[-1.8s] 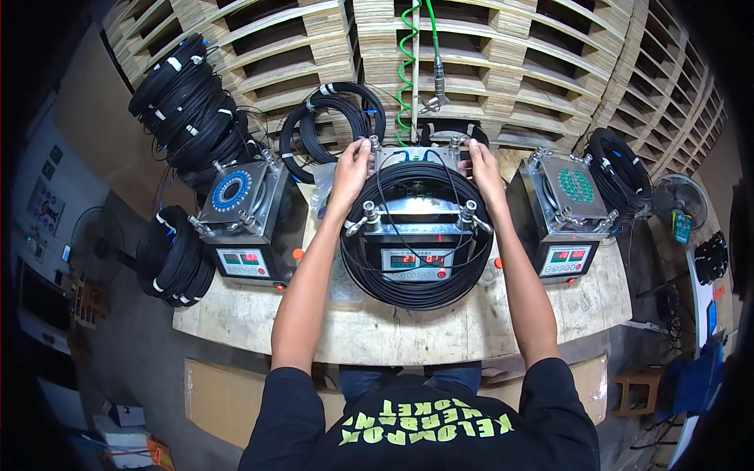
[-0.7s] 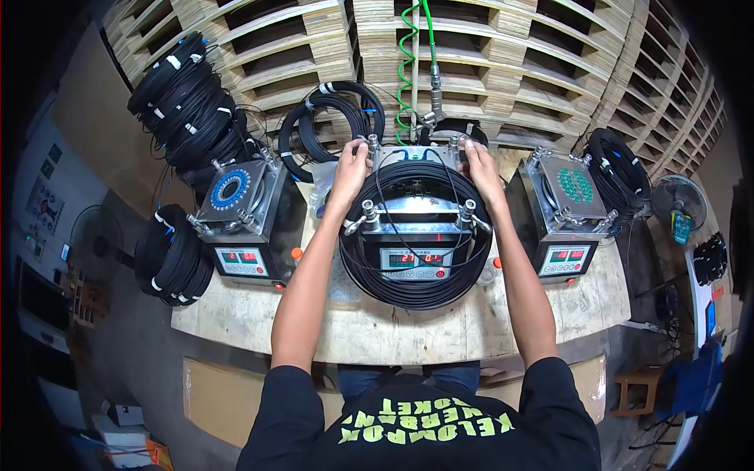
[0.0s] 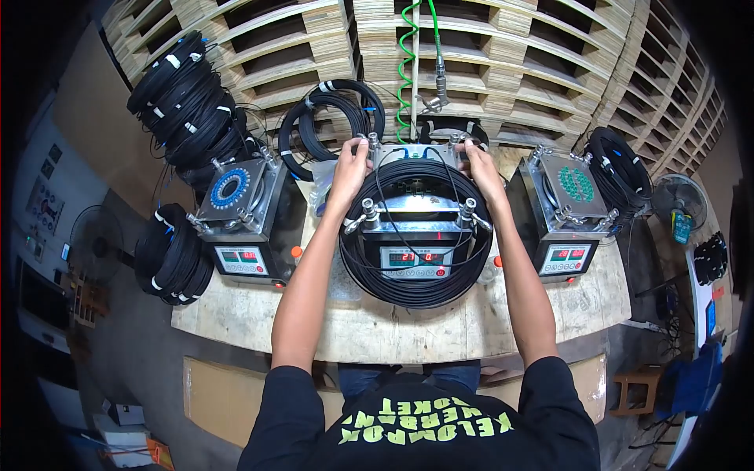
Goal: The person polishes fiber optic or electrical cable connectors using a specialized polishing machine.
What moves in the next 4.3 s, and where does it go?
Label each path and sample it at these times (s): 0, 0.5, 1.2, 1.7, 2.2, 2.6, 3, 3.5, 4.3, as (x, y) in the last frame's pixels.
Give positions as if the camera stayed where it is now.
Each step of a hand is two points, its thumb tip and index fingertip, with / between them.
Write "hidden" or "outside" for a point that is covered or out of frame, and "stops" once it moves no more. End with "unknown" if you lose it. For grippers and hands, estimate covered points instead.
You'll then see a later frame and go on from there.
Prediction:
left hand: (365, 141)/(363, 143) (367, 140)/(375, 151) (366, 140)/(378, 154) stops
right hand: (469, 142)/(455, 152) (468, 141)/(455, 163) (467, 143)/(457, 163) (469, 143)/(454, 158) (465, 143)/(451, 161) (464, 144)/(453, 162) (466, 144)/(452, 159) (461, 146)/(451, 165) (459, 147)/(452, 169)

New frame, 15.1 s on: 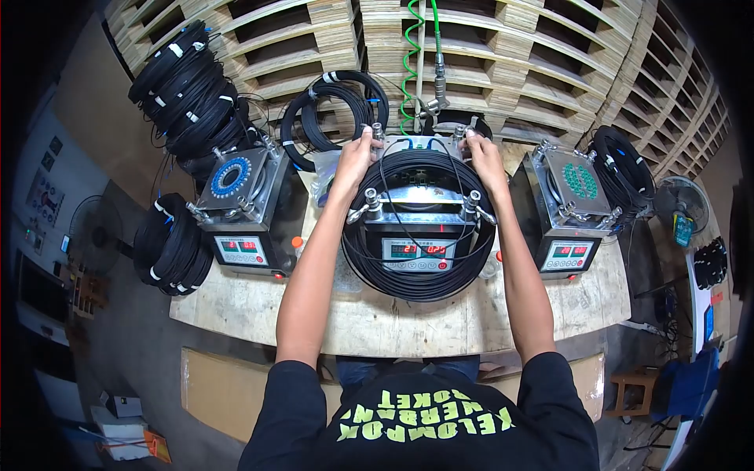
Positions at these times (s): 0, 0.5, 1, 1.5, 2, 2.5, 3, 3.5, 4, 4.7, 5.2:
left hand: (368, 127)/(382, 146) (376, 128)/(388, 145) (375, 127)/(387, 143) (373, 129)/(385, 149) (376, 127)/(386, 145) (380, 149)/(385, 144) (380, 152)/(385, 143) (379, 151)/(386, 145) (380, 149)/(383, 145) (364, 118)/(368, 123) (370, 116)/(395, 130)
right hand: (469, 132)/(460, 145) (467, 133)/(461, 150) (468, 132)/(459, 150) (468, 130)/(457, 152) (470, 131)/(457, 150) (472, 128)/(469, 137) (477, 126)/(469, 125) (450, 127)/(467, 115) (457, 138)/(445, 124) (479, 171)/(469, 162) (478, 170)/(470, 161)

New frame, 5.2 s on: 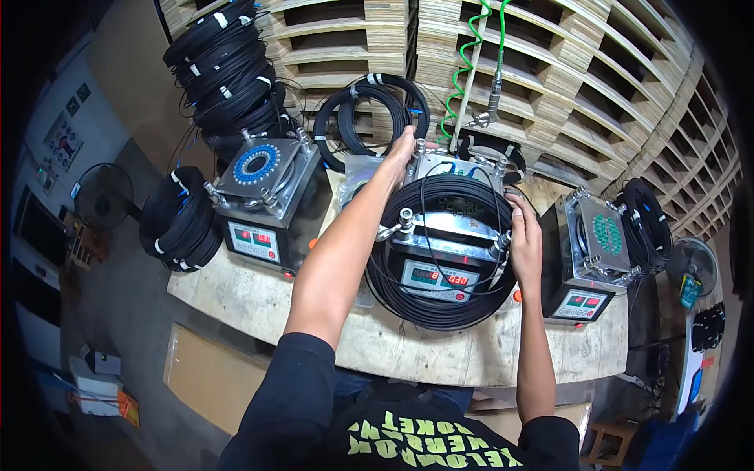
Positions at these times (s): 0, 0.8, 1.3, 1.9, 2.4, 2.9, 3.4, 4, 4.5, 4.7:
left hand: (413, 128)/(437, 148) (392, 230)/(385, 227) (404, 240)/(395, 236) (440, 245)/(419, 239) (447, 250)/(424, 250) (451, 255)/(423, 254) (435, 254)/(420, 247) (428, 257)/(421, 245) (449, 175)/(455, 161) (449, 168)/(450, 157)
right hand: (520, 210)/(512, 199) (522, 216)/(514, 203) (526, 217)/(518, 204) (519, 250)/(523, 247) (511, 266)/(526, 251) (494, 268)/(517, 230) (502, 181)/(501, 158) (478, 170)/(475, 167) (487, 166)/(495, 158) (499, 179)/(508, 176)

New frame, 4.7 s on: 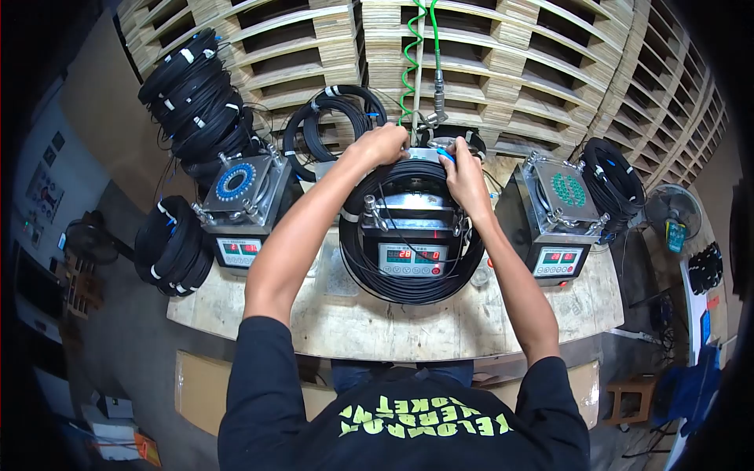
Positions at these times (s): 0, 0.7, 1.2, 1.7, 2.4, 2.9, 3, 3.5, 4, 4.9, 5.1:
black cable coil with blue connectors: (412, 232) (413, 233) (413, 231) (414, 231) (418, 323) (408, 353) stops
square metal polishing plate with green sockets: (417, 183) (417, 183) (417, 183) (417, 183) (417, 183) (417, 183) (417, 183) (417, 183) (416, 175) (381, 138) (379, 126)
left hand: (402, 155)/(402, 146) (392, 129)/(387, 132) (329, 218)/(318, 206) (365, 235)/(351, 217) (362, 331)/(350, 311) (360, 352)/(345, 347) (363, 352)/(345, 343) (346, 294)/(343, 281) (384, 176)/(379, 171) (371, 162)/(366, 163) (368, 158)/(367, 158)
right hand: (445, 155)/(453, 151) (457, 163)/(462, 161) (498, 226)/(494, 220) (472, 227)/(477, 217) (478, 323)/(488, 307) (455, 341)/(468, 341) (454, 339)/(466, 337) (474, 285)/(474, 273) (442, 172)/(448, 156) (394, 115)/(412, 93) (432, 134)/(441, 114)

